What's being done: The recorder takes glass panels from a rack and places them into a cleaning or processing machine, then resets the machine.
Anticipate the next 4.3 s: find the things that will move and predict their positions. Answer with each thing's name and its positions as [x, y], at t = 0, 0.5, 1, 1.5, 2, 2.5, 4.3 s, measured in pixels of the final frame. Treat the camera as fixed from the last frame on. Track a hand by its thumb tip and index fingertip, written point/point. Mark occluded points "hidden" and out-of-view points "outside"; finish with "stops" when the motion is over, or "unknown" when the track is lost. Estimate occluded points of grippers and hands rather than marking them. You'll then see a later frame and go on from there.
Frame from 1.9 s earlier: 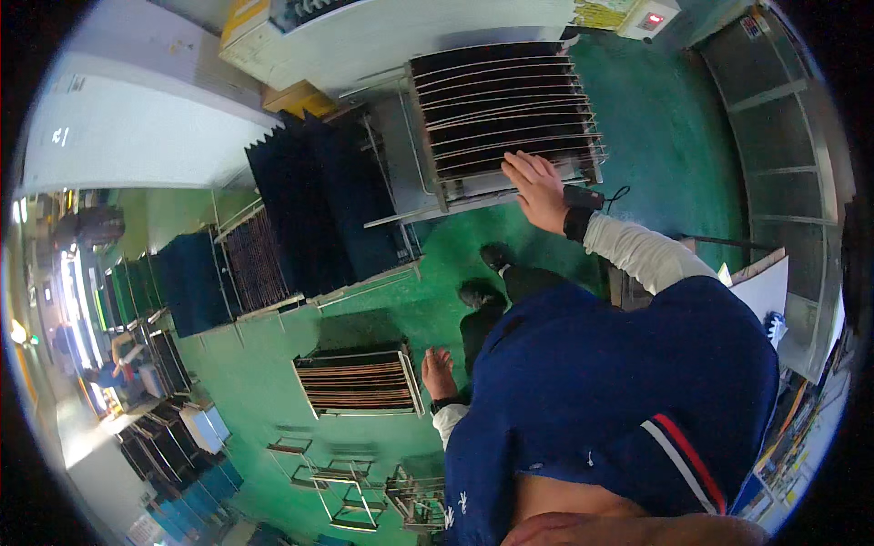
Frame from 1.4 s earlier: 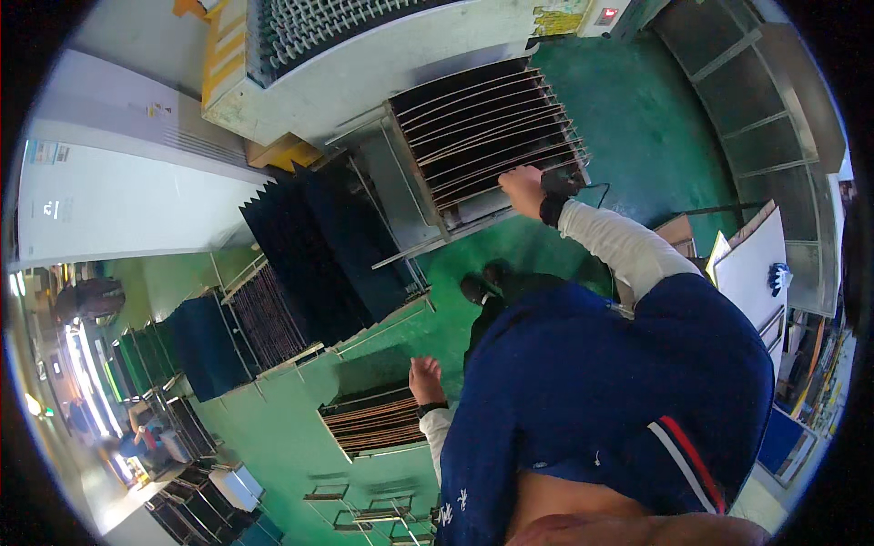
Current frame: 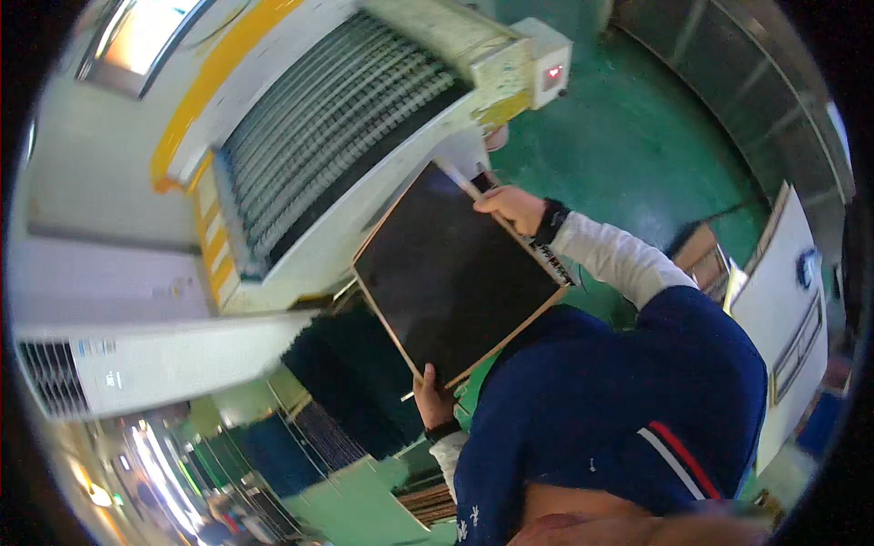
black glossy panel with copper edge: [481, 184] [452, 146] [456, 142] [442, 147] [399, 150] [352, 170] [321, 156]
black glossy panel with copper edge: [453, 276] [436, 263] [445, 255] [425, 247] [390, 269] [316, 352] [313, 341]
left hand: [429, 368]/[428, 361] [435, 371]/[435, 362] [448, 354]/[447, 344] [426, 340]/[425, 327] [401, 362]/[403, 348] [365, 418]/[367, 402] [376, 399]/[368, 384]
right hand: [483, 206]/[482, 211] [468, 195]/[472, 201] [484, 181]/[482, 191] [483, 154]/[475, 158] [478, 110]/[464, 116] [423, 172]/[422, 177] [373, 170]/[377, 183]

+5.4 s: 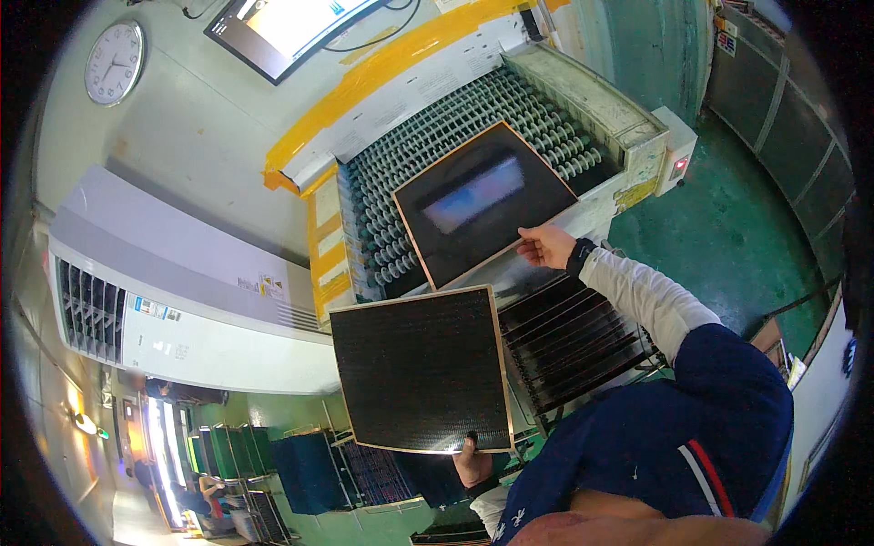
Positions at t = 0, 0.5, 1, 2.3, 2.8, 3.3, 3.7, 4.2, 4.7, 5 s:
black glossy panel with copper edge: [481, 202] [480, 201] [476, 203] [462, 124] stops
black glossy panel with copper edge: [421, 371] [425, 368] [434, 367] [591, 241] [605, 218] [622, 187] [645, 161] [642, 151] [634, 151] [636, 148]
left hand: [473, 441]/[459, 422] [474, 443]/[463, 423] [475, 443]/[469, 424] [550, 376]/[541, 366] [554, 346]/[555, 336] [564, 315]/[571, 314] [564, 292]/[578, 291] [558, 276]/[570, 277] [548, 265]/[562, 263] [545, 260]/[558, 260]
right hand: [522, 229]/[524, 242] [522, 229]/[524, 242] [518, 228]/[519, 246] [676, 185]/[670, 189] stops

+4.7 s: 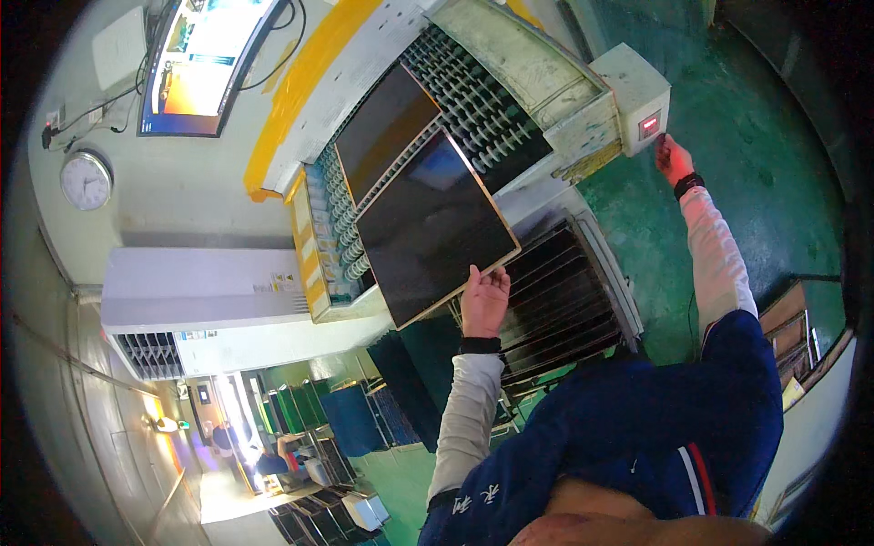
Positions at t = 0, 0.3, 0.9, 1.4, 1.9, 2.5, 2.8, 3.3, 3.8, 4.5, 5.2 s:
black glossy panel with copper edge: [432, 232] [439, 225] [607, 204] [603, 200] [626, 163] stops
left hand: [470, 268]/[487, 263] [468, 262]/[483, 260] [459, 248]/[478, 245] [453, 253]/[468, 245] [515, 322]/[506, 312] [559, 370]/[529, 331] [558, 369]/[530, 328] unknown

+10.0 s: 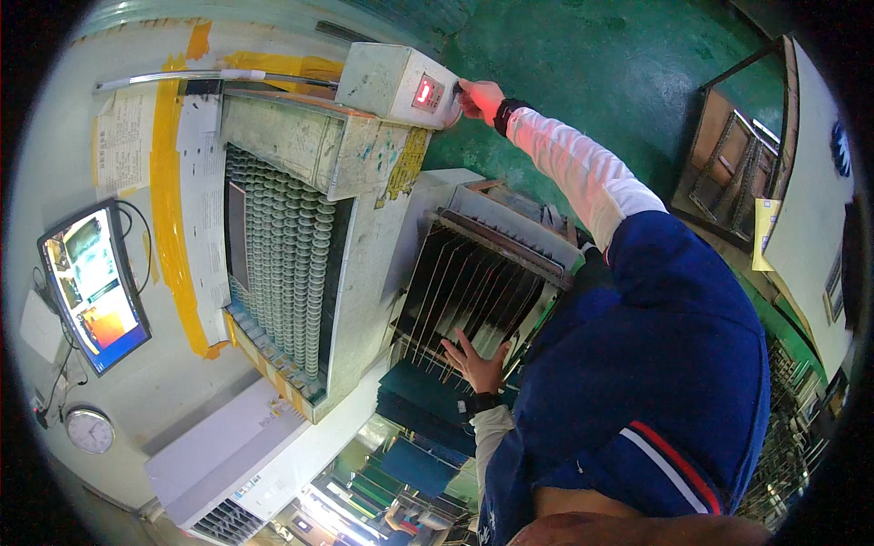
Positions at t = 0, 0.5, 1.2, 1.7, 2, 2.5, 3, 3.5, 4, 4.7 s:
black glossy panel with copper edge: hidden hidden hidden hidden hidden hidden [424, 284] [321, 298] [283, 256] [239, 235]
right hand: [461, 81]/[461, 93] [461, 81]/[462, 93] [461, 81]/[461, 93] [457, 80]/[459, 93] [468, 81]/[468, 89] [449, 126]/[458, 138] [419, 278]/[419, 271] [321, 270]/[323, 261] [314, 281]/[312, 277] [386, 264]/[395, 266]

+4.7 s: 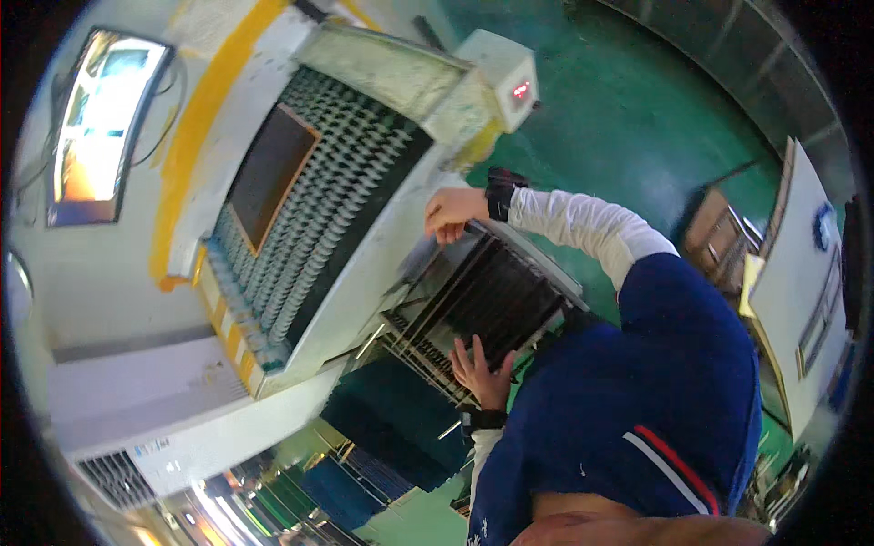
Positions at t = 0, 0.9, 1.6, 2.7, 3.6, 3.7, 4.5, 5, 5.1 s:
right hand: [431, 225]/[435, 233] [532, 112]/[536, 114] stops

